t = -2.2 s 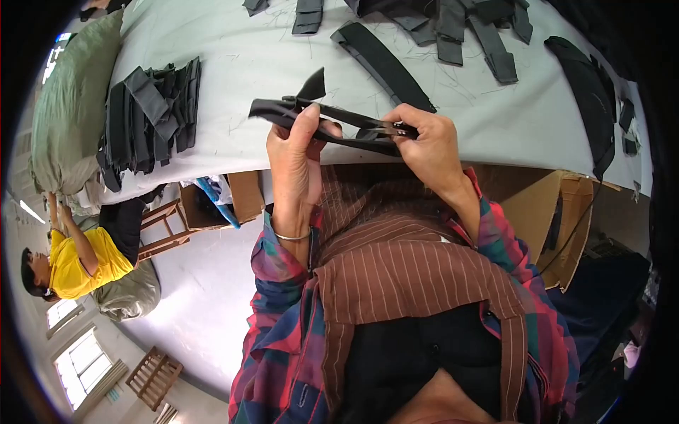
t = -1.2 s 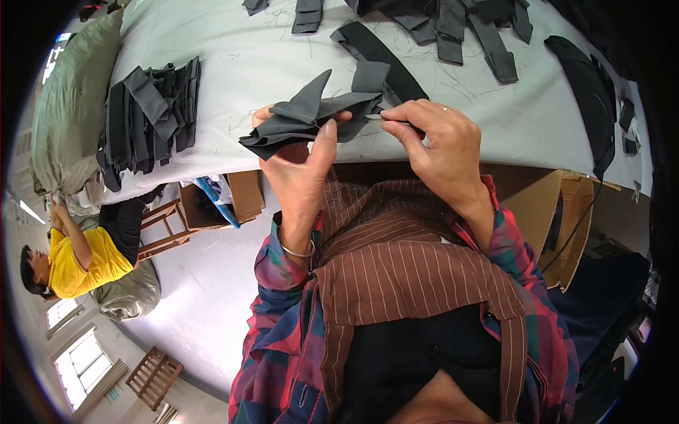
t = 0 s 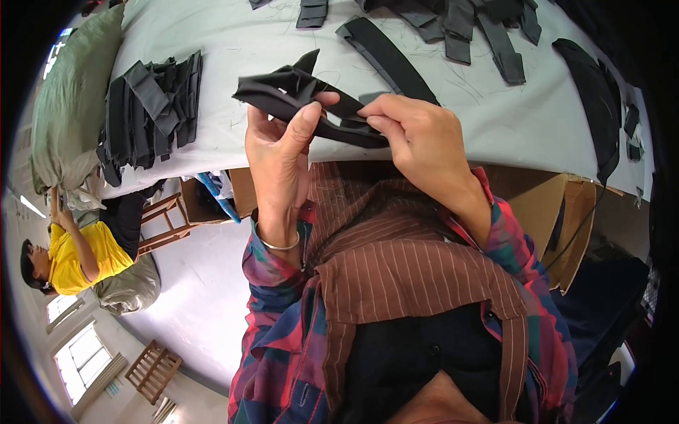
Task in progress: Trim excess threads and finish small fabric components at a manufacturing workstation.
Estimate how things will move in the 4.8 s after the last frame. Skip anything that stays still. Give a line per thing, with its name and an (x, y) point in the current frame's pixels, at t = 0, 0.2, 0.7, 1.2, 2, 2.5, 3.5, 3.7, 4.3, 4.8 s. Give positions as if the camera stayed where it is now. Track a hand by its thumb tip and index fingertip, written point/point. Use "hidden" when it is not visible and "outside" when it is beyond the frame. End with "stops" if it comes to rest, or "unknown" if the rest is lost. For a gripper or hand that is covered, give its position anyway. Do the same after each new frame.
black thread snips with neon cord: (371, 120) (382, 121) (386, 109) (367, 95) (397, 116) (381, 142) (379, 157) (380, 153) (377, 158) (393, 137)
dark gray padded fabric strap: (316, 110) (319, 125) (338, 149) (352, 159) (339, 156) (344, 153) (347, 155) stops
left hand: (308, 103)/(296, 87) (309, 113)/(292, 92) (336, 131)/(328, 96) (352, 145)/(354, 104) (316, 123)/(340, 120) (336, 132)/(344, 107) (343, 135)/(351, 113) (344, 135)/(352, 113) (344, 136)/(353, 115) (348, 139)/(351, 114)
right hand: (375, 118)/(375, 119) (384, 122)/(381, 116) (381, 119)/(374, 99) (368, 100)/(365, 89) (387, 124)/(384, 110) (376, 148)/(374, 133) (373, 163)/(375, 153) (374, 160)/(377, 149) (371, 166)/(376, 154) (385, 145)/(387, 132)

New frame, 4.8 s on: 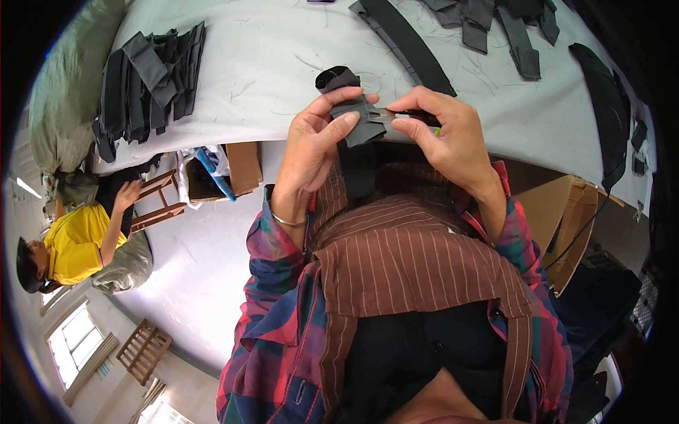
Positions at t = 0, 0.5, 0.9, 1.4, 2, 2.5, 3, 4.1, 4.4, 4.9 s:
black thread snips with neon cord: (403, 117) (406, 114) (404, 115) (400, 120) (403, 120) (401, 122) (393, 122) (386, 119) (389, 123) (378, 117)
left hand: (356, 116)/(360, 90) (351, 146)/(360, 92) (347, 148)/(360, 95) (348, 153)/(364, 96) (348, 154)/(366, 99) (348, 152)/(366, 98) (352, 152)/(368, 94) (370, 146)/(355, 103) (379, 149)/(364, 100) (376, 140)/(367, 110)
right hand: (395, 124)/(398, 111) (401, 115)/(403, 108) (399, 116)/(401, 113) (395, 121)/(393, 114) (396, 122)/(392, 116) (396, 123)/(393, 116) (387, 122)/(385, 113) (375, 123)/(375, 110) (382, 128)/(381, 114) (366, 131)/(365, 116)

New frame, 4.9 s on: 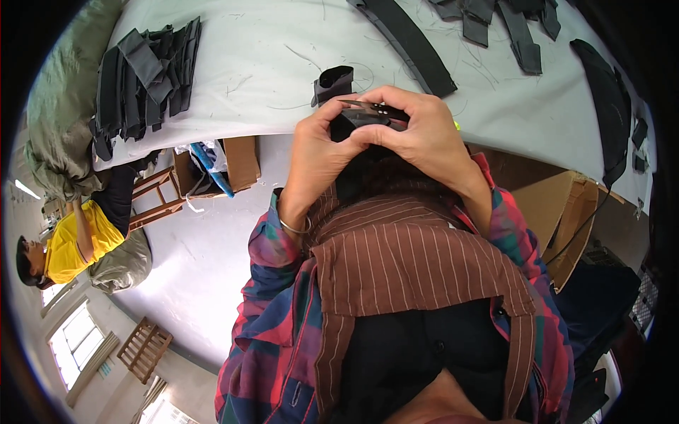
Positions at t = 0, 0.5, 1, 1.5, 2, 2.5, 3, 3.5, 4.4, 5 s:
black thread snips with neon cord: (378, 110) (376, 120) (401, 125) (386, 133) (392, 134) (394, 136) (377, 103) (413, 10) (403, 35) (376, 15)
dark gray padded fabric strap: (350, 121) (347, 133) (347, 130) (346, 129) (345, 128) (340, 133) (355, 158) (366, 76) (365, 50) (318, 56)
left hand: (375, 133)/(366, 103) (343, 116)/(360, 98) (342, 114)/(352, 87) (337, 112)/(347, 86) (340, 122)/(344, 87) (333, 130)/(334, 89) (350, 150)/(362, 144) (374, 120)/(337, 39) (349, 12)/(370, 29) (351, 35)/(336, 56)
right hand: (365, 125)/(364, 109) (365, 129)/(367, 118) (390, 126)/(391, 110) (379, 138)/(381, 129) (380, 137)/(385, 132) (380, 142)/(382, 128) (357, 127)/(357, 101) (382, 14)/(387, 25) (381, 38)/(377, 28) (380, 24)/outside

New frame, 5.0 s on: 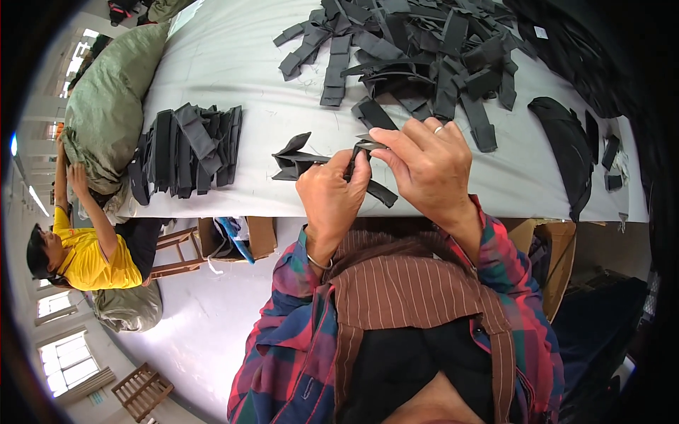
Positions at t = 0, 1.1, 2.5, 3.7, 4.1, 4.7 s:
black thread snips with neon cord: (378, 147) (405, 152) (388, 162) (364, 178) (392, 172) (385, 184)
dark gray padded fabric strap: (342, 167) (354, 186) (347, 184) (344, 163) (358, 161) (359, 156)
left hand: (363, 154)/(352, 167) (342, 163)/(362, 176) (339, 159)/(355, 176) (350, 175)/(334, 173) (357, 180)/(348, 170) (352, 161)/(352, 148)
right hand: (380, 152)/(380, 134) (394, 157)/(397, 145) (398, 162)/(390, 153) (370, 180)/(366, 172) (373, 185)/(372, 176) (379, 187)/(376, 174)

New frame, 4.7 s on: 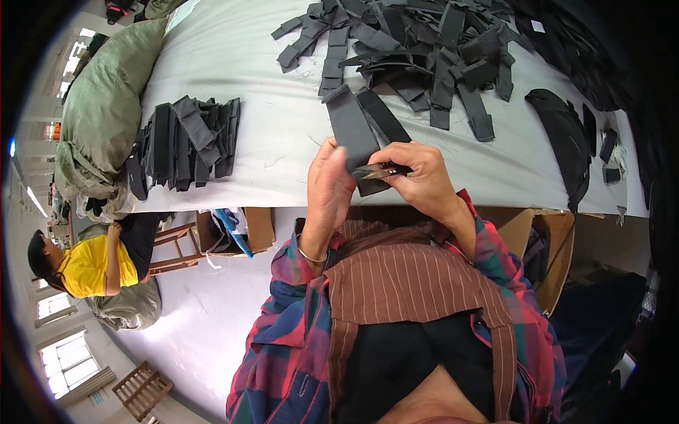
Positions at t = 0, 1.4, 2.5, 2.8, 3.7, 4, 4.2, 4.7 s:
black thread snips with neon cord: (384, 171) (433, 129) (398, 149) (392, 160) (419, 136) (469, 132) (466, 135) (398, 173)
dark gray padded fabric strap: (358, 143) (360, 138) (376, 151) (372, 161) (362, 166) (349, 163) (352, 166) (362, 173)
left hand: (351, 148)/(350, 136) (360, 167)/(356, 162) (379, 155)/(361, 111) (366, 145)/(349, 117) (360, 147)/(351, 139) (343, 140)/(339, 136) (348, 147)/(345, 140) (358, 165)/(363, 149)
right hand: (378, 175)/(375, 161) (406, 131)/(407, 122) (390, 154)/(383, 118) (388, 162)/(380, 130) (398, 136)/(401, 138) (449, 129)/(448, 138) (444, 134)/(446, 123) (396, 174)/(398, 169)

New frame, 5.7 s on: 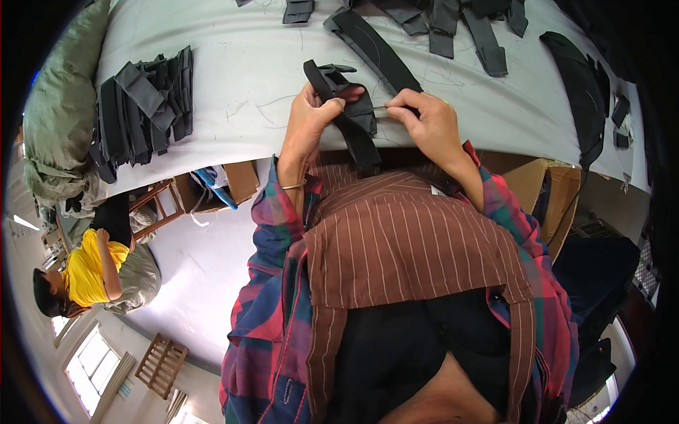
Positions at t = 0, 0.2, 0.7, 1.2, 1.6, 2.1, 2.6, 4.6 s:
black thread snips with neon cord: (399, 110) (388, 111) (371, 117) (359, 124) (352, 114) (402, 84) (400, 94) (394, 58)
dark gray padded fabric strap: (347, 114) (346, 117) (345, 114) (347, 113) (343, 112) (271, 129) (127, 108) (115, 132)
dark gray padded fabric strap: (376, 53) (376, 53) (376, 53) (376, 53) (376, 53) (376, 53) (371, 53) (343, 138)
left hand: (340, 101)/(345, 81) (338, 104)/(343, 82) (336, 108)/(343, 83) (335, 110)/(341, 84) (331, 113)/(338, 88) (296, 123)/(302, 93) (145, 91)/(122, 96) (343, 152)/(347, 135)
right hand: (389, 114)/(395, 110) (386, 113)/(390, 108) (372, 119)/(380, 115) (364, 122)/(370, 117) (363, 115)/(370, 112) (399, 100)/(404, 75) (405, 100)/(398, 70) (370, 61)/(367, 50)

